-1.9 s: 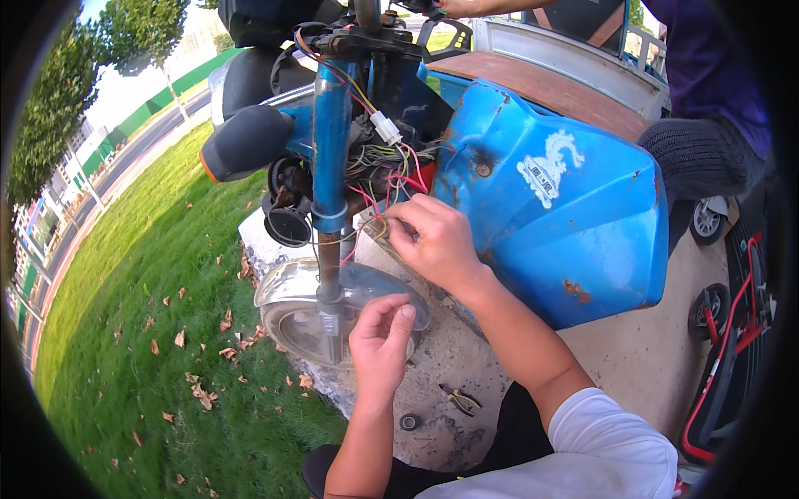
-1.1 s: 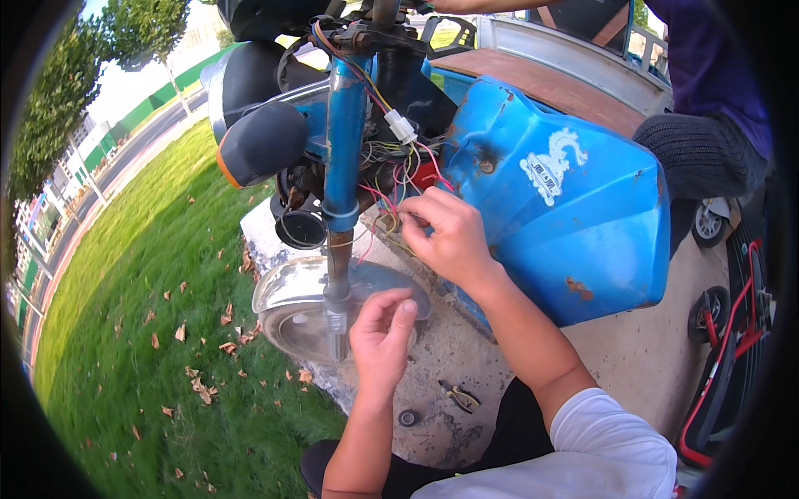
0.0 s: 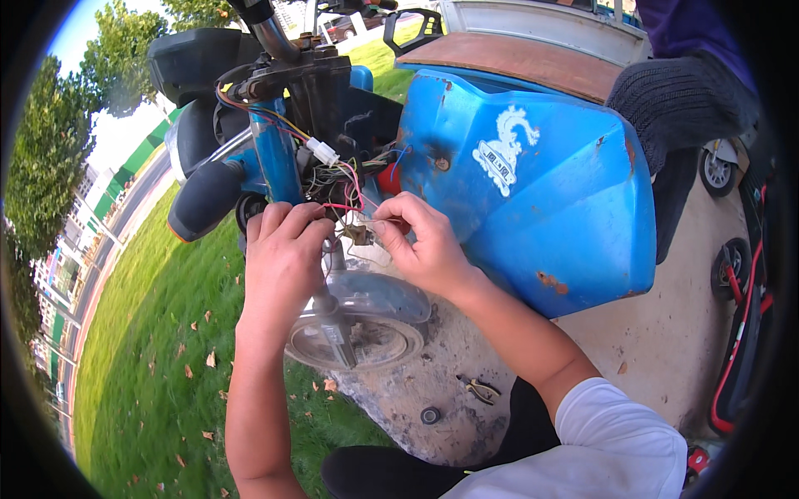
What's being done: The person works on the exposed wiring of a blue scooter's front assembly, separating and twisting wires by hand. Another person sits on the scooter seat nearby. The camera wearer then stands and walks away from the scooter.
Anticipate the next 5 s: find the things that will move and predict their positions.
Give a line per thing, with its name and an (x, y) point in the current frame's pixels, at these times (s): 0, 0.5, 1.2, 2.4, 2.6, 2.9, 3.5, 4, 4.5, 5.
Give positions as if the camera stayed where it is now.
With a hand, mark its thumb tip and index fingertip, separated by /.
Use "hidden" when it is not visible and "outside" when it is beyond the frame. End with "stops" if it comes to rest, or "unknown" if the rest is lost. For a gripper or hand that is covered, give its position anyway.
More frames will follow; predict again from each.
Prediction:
bundle of multicolored wires: (343, 197) (339, 197) (340, 189) (360, 169) (356, 172) (355, 170) (351, 177) (340, 171) stops
left hand: (316, 241)/(328, 224) (298, 238)/(302, 228) (294, 245)/(298, 234) (365, 182)/(364, 136) (359, 177)/(361, 143) (355, 150)/(347, 142) (359, 161)/(357, 138) (357, 146)/(358, 135) (359, 139)/(350, 127) (358, 138)/(352, 126)
right hand: (375, 226)/(380, 221) (410, 182)/(416, 169) (426, 143)/(416, 122) (378, 157)/(367, 153) (377, 159)/(368, 157) (374, 162)/(366, 161) (387, 154)/(378, 158) (369, 154)/(362, 149) (363, 154)/(357, 168) (367, 164)/(359, 170)

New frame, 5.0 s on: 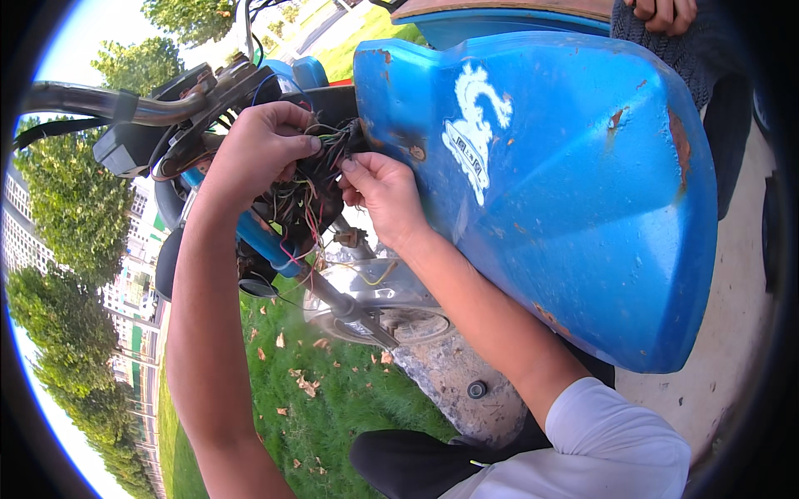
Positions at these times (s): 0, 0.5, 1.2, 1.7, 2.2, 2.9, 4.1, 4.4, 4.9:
right hand: (343, 163)/(338, 170) (340, 172)/(338, 170) (339, 171)/(336, 167) (338, 163)/(337, 174) (342, 162)/(339, 173) (343, 176)/(346, 169) (341, 186)/(342, 191) (342, 184)/(343, 186) (344, 163)/(342, 173)

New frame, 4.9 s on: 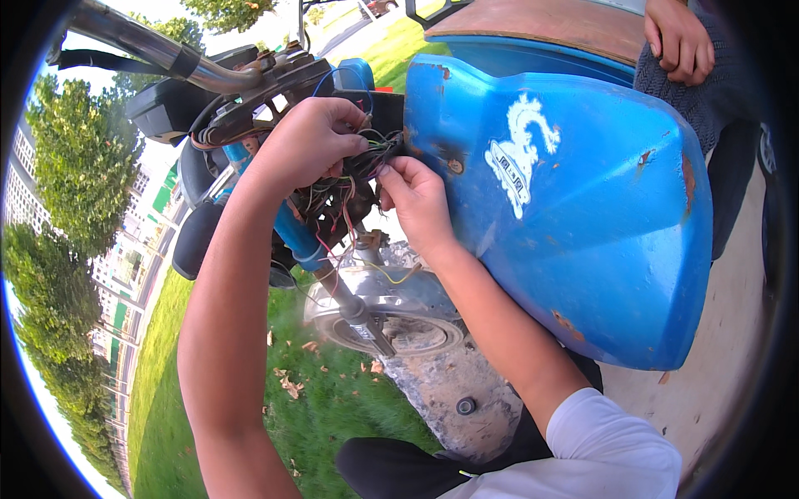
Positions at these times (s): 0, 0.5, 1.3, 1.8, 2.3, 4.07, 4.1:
bundle of multicolored wires: (352, 181) (350, 181) (354, 180) (355, 180) (348, 188) (350, 200) (350, 200)
left hand: (365, 145)/(360, 128) (368, 145)/(364, 127) (364, 147)/(362, 130) (365, 148)/(366, 130) (288, 236)/(290, 228) (351, 242)/(363, 231) (349, 237)/(364, 227)
right hand: (378, 166)/(374, 176) (379, 163)/(375, 178) (381, 173)/(379, 179) (385, 172)/(380, 177) (398, 186)/(397, 188) (395, 219)/(399, 223) (391, 218)/(396, 222)

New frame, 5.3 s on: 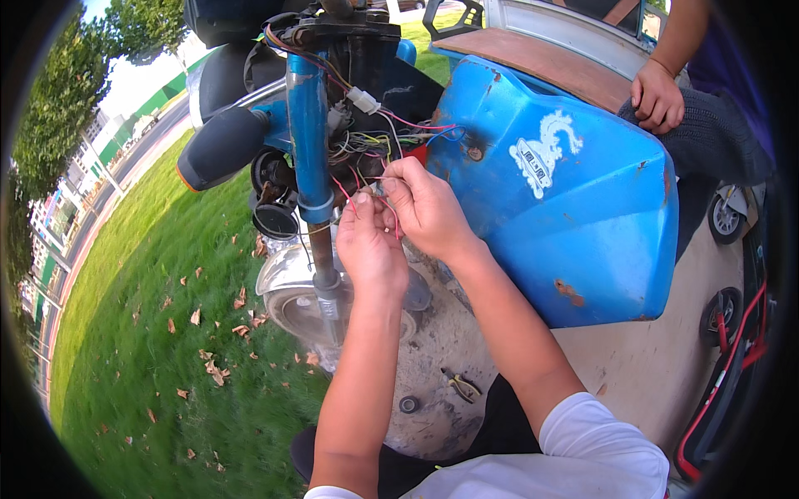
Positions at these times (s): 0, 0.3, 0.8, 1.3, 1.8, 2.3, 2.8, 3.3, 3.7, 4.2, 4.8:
bundle of multicolored wires: (371, 162) (366, 159) (367, 158) (366, 159) (368, 160) (366, 164) (367, 163) (360, 161) (356, 162) stops
left hand: (361, 194)/(368, 189) (362, 192)/(370, 192) (354, 198)/(358, 186) (366, 206)/(365, 193) (362, 206)/(350, 187) (361, 204)/(366, 209) (362, 223)/(357, 211) (363, 214)/(360, 205) (359, 198)/(355, 200) (351, 204)/(356, 190) (353, 213)/(353, 201)
right hand: (386, 181)/(389, 176) (384, 183)/(389, 178) (393, 174)/(392, 174) (392, 183)/(396, 180) (381, 199)/(386, 195) (383, 212)/(387, 206) (389, 215)/(386, 209) (385, 217)/(388, 211) stops

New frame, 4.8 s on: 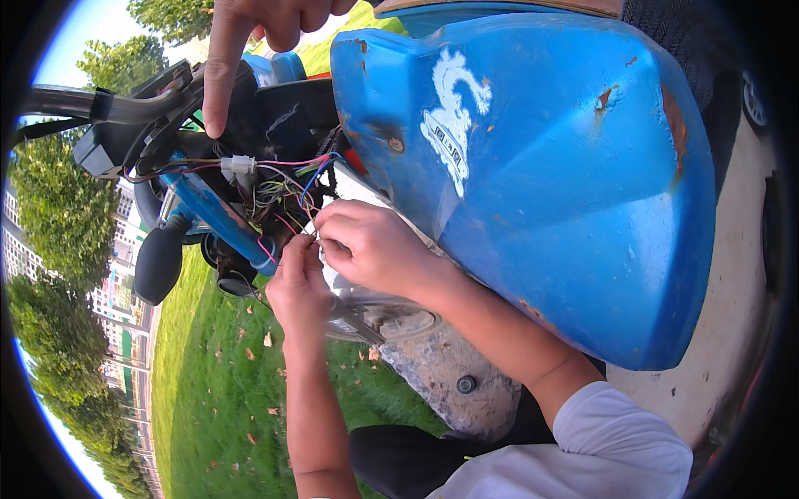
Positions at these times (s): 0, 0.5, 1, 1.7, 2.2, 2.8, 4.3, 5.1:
bundle of multicolored wires: (287, 203) (276, 190) (264, 187) (264, 193) (266, 194) (281, 201) (297, 198) (292, 193)
left hand: (313, 246)/(306, 236) (319, 309)/(311, 291) (237, 286)/(231, 267) (196, 241)/(209, 234) (188, 234)/(205, 211) (206, 241)/(219, 219) (332, 310)/(322, 308) (317, 241)/(303, 233)
right hand: (329, 245)/(331, 240) (270, 259)/(285, 247) (272, 174)/(284, 179) (275, 192)/(287, 193) (281, 216)/(291, 216) (300, 216)/(307, 211) (313, 213)/(315, 206) (308, 212)/(314, 205)

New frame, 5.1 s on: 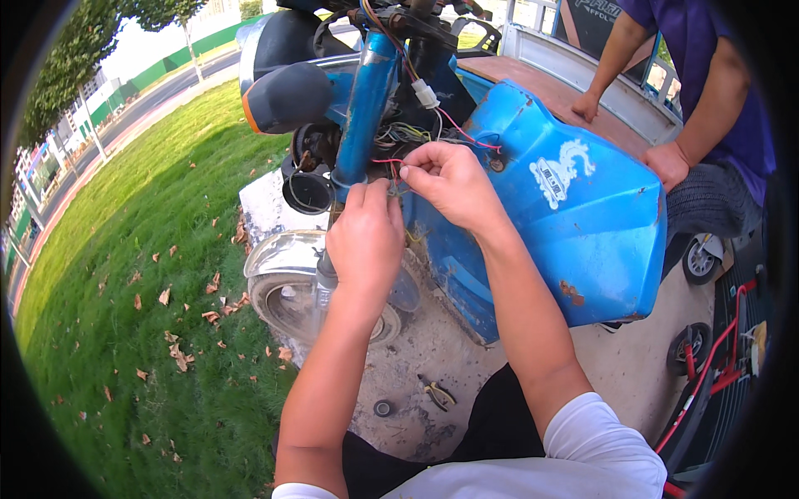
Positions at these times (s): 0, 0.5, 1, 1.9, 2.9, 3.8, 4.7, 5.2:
left hand: (391, 199)/(383, 185) (397, 191)/(391, 185) (400, 190)/(397, 192) (402, 188)/(405, 185) (413, 194)/(398, 181) (411, 187)/(402, 180) (404, 180)/(418, 180) (405, 191)/(402, 181)
right hand: (402, 171)/(404, 170) (405, 173)/(407, 172) (409, 172)/(409, 168) (409, 179)/(408, 170) (413, 173)/(421, 173) (413, 167)/(428, 171) (413, 173)/(417, 173) (415, 170)/(431, 178)

